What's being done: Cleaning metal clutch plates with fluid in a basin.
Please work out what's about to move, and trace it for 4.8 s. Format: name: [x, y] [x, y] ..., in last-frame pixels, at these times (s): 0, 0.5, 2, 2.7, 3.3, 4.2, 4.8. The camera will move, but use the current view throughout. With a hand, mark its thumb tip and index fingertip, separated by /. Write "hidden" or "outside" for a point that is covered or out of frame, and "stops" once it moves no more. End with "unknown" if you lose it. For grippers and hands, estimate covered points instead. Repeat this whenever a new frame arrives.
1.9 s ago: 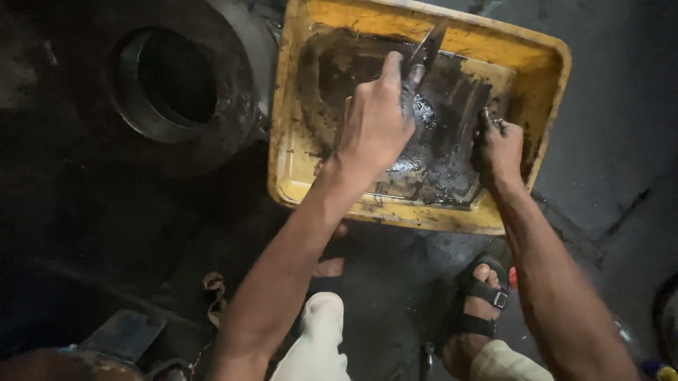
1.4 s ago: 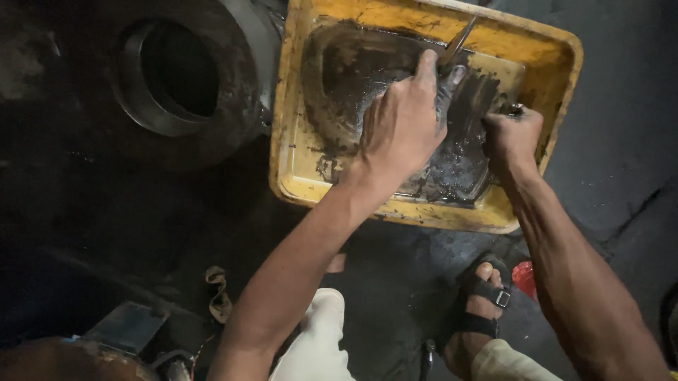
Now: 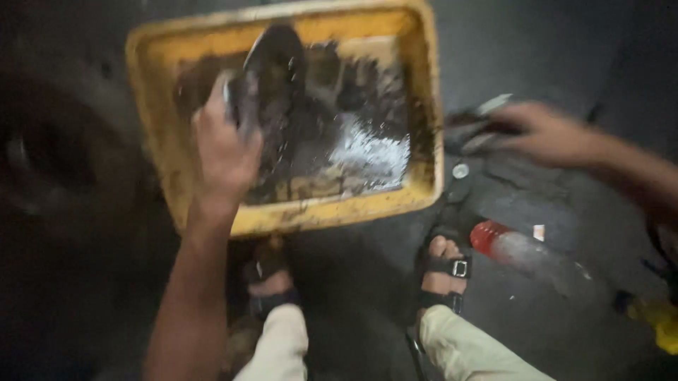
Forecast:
toothed metal clutch plate ring: [271, 106] [277, 97] [238, 107] [239, 112] [240, 110] [247, 110] [248, 106]
clear spray bottle with yellow and blue trigger: [556, 272] [556, 272] [418, 118] [379, 87] [340, 93] [350, 120] [348, 138]
left hand: [268, 99]/[249, 74] [264, 82]/[264, 84] [173, 55]/[213, 72] [172, 57]/[219, 78] [170, 56]/[220, 66] [183, 84]/[221, 81] [185, 74]/[223, 73]
right hand: [499, 138]/[495, 134] [620, 319]/[609, 303] [407, 119]/[395, 106] [365, 58]/[344, 40] [292, 61]/[278, 35] [309, 85]/[285, 55] [292, 118]/[283, 96]

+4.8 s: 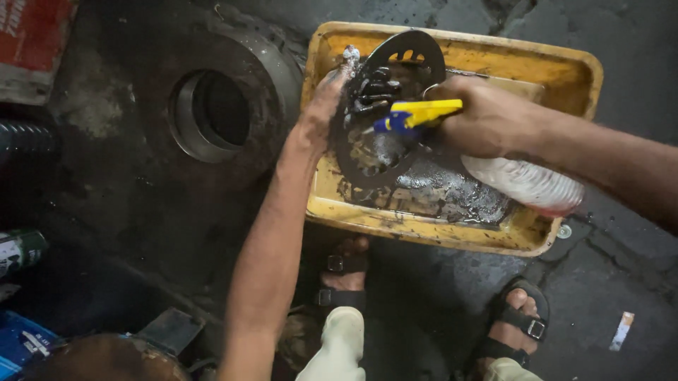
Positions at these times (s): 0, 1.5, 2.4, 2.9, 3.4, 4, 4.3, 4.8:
clear spray bottle with yellow and blue trigger: [498, 164] [551, 174] [552, 192] [571, 184] [582, 174] [563, 159] [568, 145] [561, 136]
left hand: [348, 67]/[376, 73] [345, 67]/[371, 74] [335, 72]/[358, 72] [331, 74]/[349, 76] [330, 72]/[354, 74] [331, 70]/[358, 74] [333, 68]/[361, 74] [340, 69]/[363, 77]
right hand: [436, 130]/[427, 108] [462, 190]/[448, 177] [466, 202]/[454, 187] [492, 187]/[487, 175] [504, 169]/[502, 156] [526, 117]/[519, 91] [536, 96]/[523, 69] [510, 81]/[503, 51]

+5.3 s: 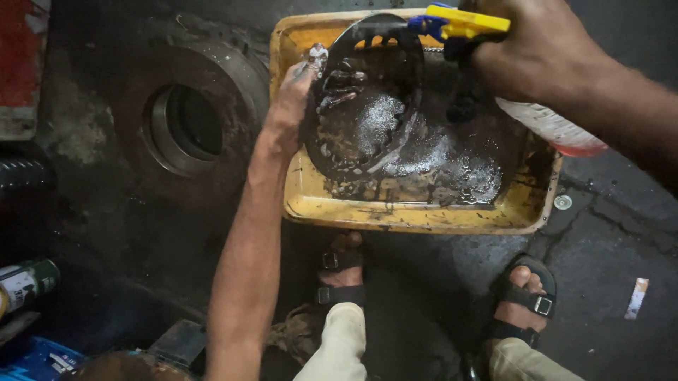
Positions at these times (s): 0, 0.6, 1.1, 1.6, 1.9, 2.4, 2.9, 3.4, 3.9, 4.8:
toothed metal clutch plate ring: [362, 97] [369, 96] [374, 97] [377, 95] [376, 95] [409, 86] [396, 123] [359, 117] [381, 109] [385, 107]
clear spray bottle with yellow and blue trigger: [530, 101] [528, 101] [540, 102] [500, 113] [508, 114] [592, 129] [548, 165] [514, 193] [530, 184] [541, 174]
left hand: [308, 66]/[335, 63] [316, 60]/[340, 60] [326, 65]/[352, 64] [335, 57]/[355, 57] [358, 83]/[365, 74] [389, 102]/[401, 86] [376, 139]/[394, 87] [336, 103]/[336, 91] [382, 102]/[389, 96] [372, 94]/[374, 89]
right hand: [479, 48]/[461, 16] [471, 56]/[453, 23] [484, 50]/[458, 20] [458, 73]/[437, 38] [463, 71]/[445, 38] [553, 80]/[521, 43] unknown

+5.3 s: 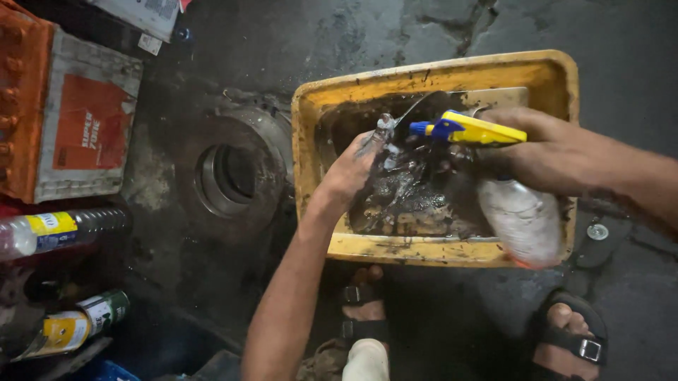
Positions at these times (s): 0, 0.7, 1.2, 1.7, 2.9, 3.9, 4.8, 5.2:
toothed metal clutch plate ring: [400, 157] [386, 163] [391, 159] [387, 161] [382, 161] [375, 165] stops
clear spray bottle with yellow and blue trigger: [514, 196] [485, 207] [497, 211] [477, 211] [480, 240] [483, 211] [473, 217] [489, 223]
left hand: [379, 139]/[386, 137] [367, 138]/[377, 144] [365, 152]/[371, 137] [363, 142]/[372, 137] [351, 138]/[366, 131] [347, 138]/[364, 133] [342, 133]/[356, 129] [335, 134]/[356, 124]
right hand: [489, 155]/[478, 131] [447, 163]/[445, 138] [470, 198]/[471, 187] [446, 202]/[440, 191] [452, 248]/[434, 243] [441, 197]/[449, 188] [419, 200]/[432, 190] [424, 211]/[419, 191]

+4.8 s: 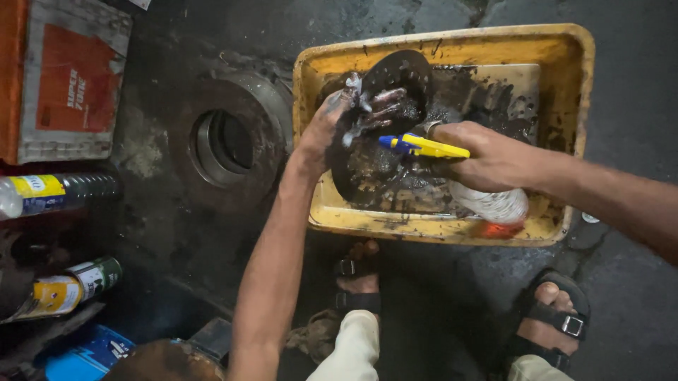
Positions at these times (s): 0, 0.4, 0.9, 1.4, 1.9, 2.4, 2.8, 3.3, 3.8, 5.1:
toothed metal clutch plate ring: [381, 127] [382, 125] [377, 124] [376, 126] [369, 132] [377, 140] [387, 146] [389, 152] [388, 152] [404, 140]
clear spray bottle with yellow and blue trigger: [479, 188] [494, 196] [491, 203] [494, 215] [559, 214] [574, 239] [589, 240] [625, 243] [617, 215] [584, 140]
left hand: [350, 93]/[364, 90] [343, 93]/[365, 84] [325, 88]/[349, 82] [338, 94]/[357, 88] [322, 108]/[341, 98] [330, 115]/[354, 104] [330, 126]/[352, 117] [331, 137]/[352, 124] [330, 141]/[352, 123] [362, 144]/[381, 134]
right hand: [425, 168]/[440, 159] [429, 180]/[425, 161] [442, 179]/[422, 152] [432, 204]/[418, 188] [478, 244]/[472, 222] [522, 249]/[515, 230] [533, 235]/[533, 227] [550, 203]/[546, 189] [552, 165]/[543, 150] [541, 90]/[515, 62]

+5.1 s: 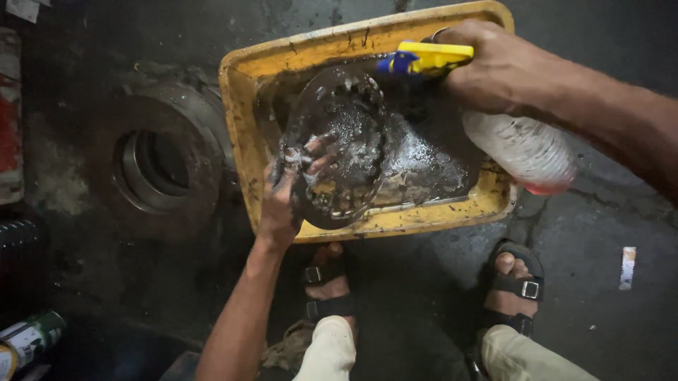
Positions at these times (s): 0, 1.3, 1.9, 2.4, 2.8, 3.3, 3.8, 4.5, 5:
toothed metal clutch plate ring: [337, 146] [336, 155] [288, 149] [298, 141] [304, 136] [320, 138] [323, 141] [328, 147] [351, 146]
clear spray bottle with yellow and blue trigger: [503, 127] [653, 123] [607, 119] stops
small black scrubbing pad: [415, 110] [415, 110] [425, 125] [378, 132] [387, 138] [369, 72] [357, 79] [342, 89] [371, 89]
left hand: [293, 157]/[313, 143] [312, 163]/[313, 141] [272, 153]/[285, 148] [276, 151]/[277, 140] [285, 141]/[300, 136] [276, 131]/[301, 137] [292, 133]/[312, 118] [291, 134]/[316, 137] [298, 141]/[322, 142]
right hand: [459, 80]/[432, 52] [646, 205]/[625, 181] [435, 123]/[429, 111] [384, 142]/[374, 119] [406, 163]/[398, 156] [355, 72]/[357, 56] [344, 75]/[350, 64] [319, 92]/[321, 78] [372, 99]/[362, 87]

